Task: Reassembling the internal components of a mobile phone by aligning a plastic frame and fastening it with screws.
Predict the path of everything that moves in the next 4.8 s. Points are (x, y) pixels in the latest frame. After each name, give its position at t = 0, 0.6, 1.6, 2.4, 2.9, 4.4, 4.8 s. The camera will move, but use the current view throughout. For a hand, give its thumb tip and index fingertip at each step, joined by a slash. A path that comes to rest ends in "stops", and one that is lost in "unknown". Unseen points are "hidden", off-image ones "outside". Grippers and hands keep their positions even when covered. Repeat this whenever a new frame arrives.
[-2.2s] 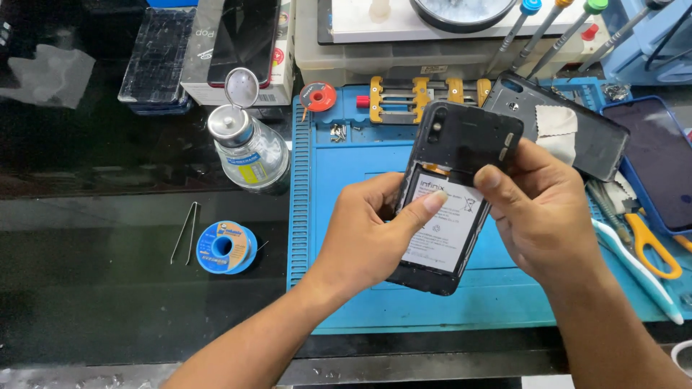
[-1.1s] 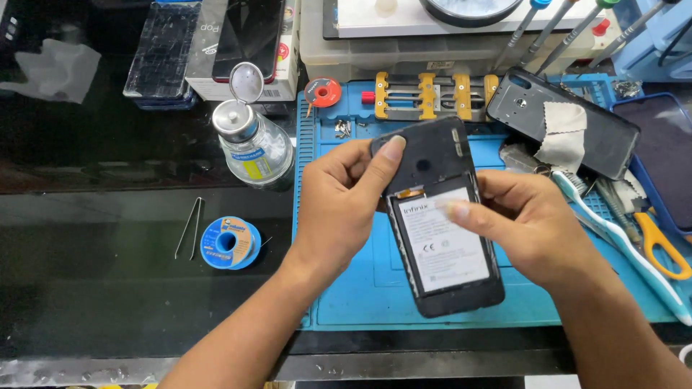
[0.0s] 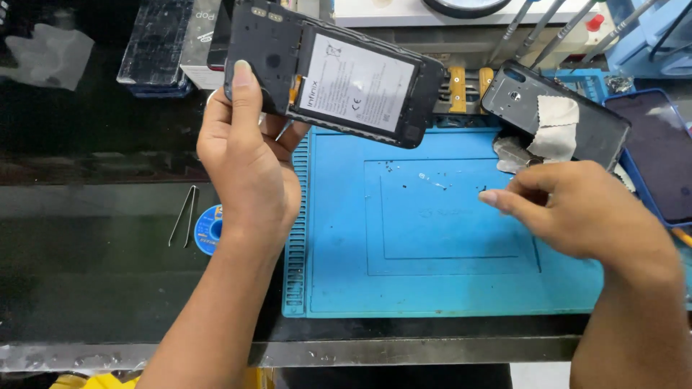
opened black phone with white battery: (333, 76) (330, 76) (234, 41) (97, 272) (122, 275) (162, 240) (166, 234)
small white cleaning cloth: (555, 128) (532, 149) (491, 151) (219, 99) (284, 93) (367, 217) (376, 174)
left hand: (240, 74)/(260, 81) (241, 75)/(259, 89) (121, 59)/(156, 58) outside/(8, 298) outside/(36, 296) (30, 275)/(72, 238) (35, 267)/(74, 245)
right hand: (488, 197)/(515, 224) (544, 164)/(556, 155) (506, 155)/(508, 119) (258, 117)/(223, 106) (314, 94)/(286, 68) (383, 253)/(361, 226) (406, 193)/(379, 172)

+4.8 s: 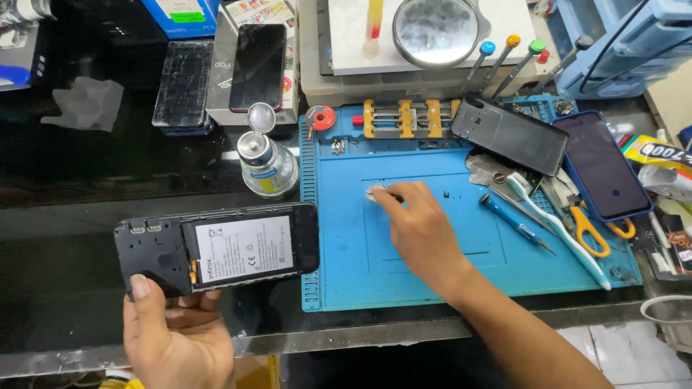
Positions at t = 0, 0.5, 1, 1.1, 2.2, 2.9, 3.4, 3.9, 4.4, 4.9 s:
opened black phone with white battery: (217, 250) (169, 259) (152, 269) (137, 269) (100, 300) (141, 276) (170, 260) (186, 252) (188, 250) (177, 251)
small white cleaning cloth: (374, 193) (333, 207) (328, 346) (353, 283) (249, 133) (432, 205) (443, 239) (425, 248) (482, 229) (487, 237)
left hand: (138, 279)/(149, 262) (78, 299)/(96, 270) (52, 317)/(75, 287) (38, 317)/(67, 281) outside/(11, 325) (46, 324)/(67, 289) (86, 296)/(102, 269) (105, 283)/(118, 258) (107, 280)/(119, 255) (92, 284)/(111, 260)
right hand: (398, 205)/(375, 189) (339, 232)/(329, 222) (363, 342)/(343, 371) (375, 291)/(351, 296) (281, 150)/(249, 150) (464, 231)/(431, 211) (471, 272)/(439, 243) (448, 283)/(425, 255) (494, 253)/(490, 233) (503, 266)/(489, 242)

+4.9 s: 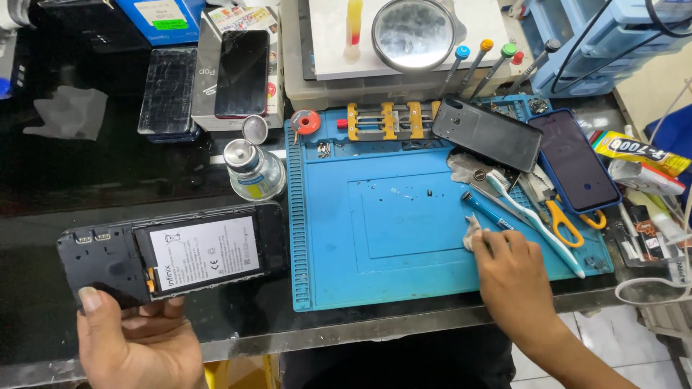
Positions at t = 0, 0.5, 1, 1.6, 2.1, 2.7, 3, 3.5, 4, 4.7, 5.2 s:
opened black phone with white battery: (173, 256) (177, 258) (150, 268) (137, 277) (128, 283) (62, 357) (102, 336) (184, 275) (231, 291) (388, 245) (398, 261)
small white cleaning cloth: (472, 232) (402, 236) (365, 256) (385, 273) (424, 264) (322, 238) (415, 147) (482, 159) (297, 171) (288, 188) (288, 188)
left hand: (91, 291)/(108, 268) (92, 297)/(105, 270) (62, 311)/(73, 284) (43, 323)/(63, 289) (33, 335)/(54, 296) outside/(64, 350) (46, 365)/(108, 341) (98, 308)/(115, 297) (158, 320)/(168, 311) (335, 253)/(334, 247) (375, 290)/(361, 253)
right hand: (488, 260)/(475, 237) (417, 271)/(393, 246) (393, 275)/(364, 274) (401, 265)/(380, 253) (445, 287)/(419, 270) (323, 236)/(317, 243) (429, 150)/(417, 139) (506, 163)/(499, 152) (312, 163)/(303, 155) (419, 283)/(409, 199) (428, 289)/(402, 220)

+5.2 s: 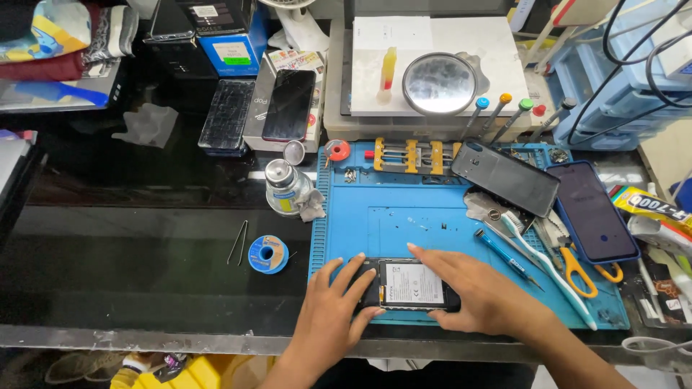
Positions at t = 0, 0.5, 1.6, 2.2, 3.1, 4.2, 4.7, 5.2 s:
opened black phone with white battery: (404, 284) (404, 285) (416, 274) stops
blue precision screwdriver: (507, 258) hidden (483, 173) (460, 180) (414, 179) (408, 207) stops
left hand: (380, 309)/(371, 272) (377, 312)/(374, 273) (393, 296)/(387, 262) (389, 302)/(383, 264) (359, 189)/(360, 179) (364, 202)/(370, 193) stops
right hand: (431, 316)/(412, 247) (464, 275)/(463, 235) (469, 186)/(482, 158) (443, 194)/(484, 146) (400, 192)/(435, 149) (403, 211)/(415, 169) stops

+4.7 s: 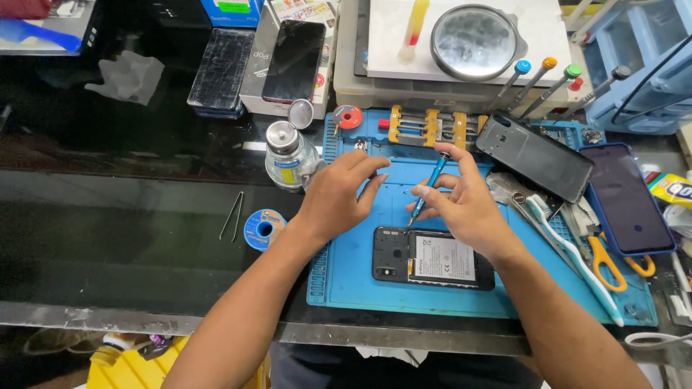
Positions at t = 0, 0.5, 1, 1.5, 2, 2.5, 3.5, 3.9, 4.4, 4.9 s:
blue precision screwdriver: (428, 188) (432, 186) (431, 188) (431, 188) (431, 188) (429, 192) (421, 208) (421, 208) (428, 204) (417, 206)
left hand: (380, 174)/(388, 163) (381, 174)/(389, 164) (382, 175)/(390, 166) (382, 175)/(390, 165) (382, 175)/(390, 166) (385, 217)/(386, 205) (383, 247)/(385, 229) (383, 247)/(386, 229) (385, 285)/(388, 248) (384, 276)/(384, 245)
right hand: (421, 192)/(434, 146) (424, 191)/(440, 144) (421, 191)/(440, 146) (422, 191)/(441, 146) (421, 191)/(441, 144) (416, 203)/(435, 150) (415, 223)/(418, 180) (411, 225)/(420, 182) (417, 222)/(429, 177) (410, 222)/(413, 179)

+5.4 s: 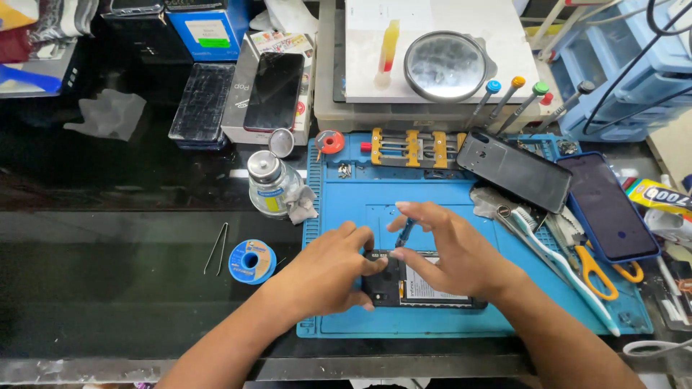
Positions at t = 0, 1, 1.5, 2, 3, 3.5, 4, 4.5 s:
blue precision screwdriver: (404, 232) (407, 231) (407, 232) (407, 232) (427, 186) (412, 194) (425, 203) (407, 214)
left hand: (366, 307)/(377, 268) (367, 309)/(377, 269) (367, 309)/(376, 270) (366, 308)/(375, 269) (379, 289)/(380, 266) (377, 284)/(379, 268) (359, 273)/(362, 251) (354, 273)/(357, 248)
right hand: (400, 249)/(398, 205) (398, 248)/(403, 202) (399, 249)/(402, 204) (396, 250)/(399, 206) (415, 197)/(451, 148) (399, 203)/(420, 176) (412, 205)/(438, 165) (393, 225)/(412, 180)

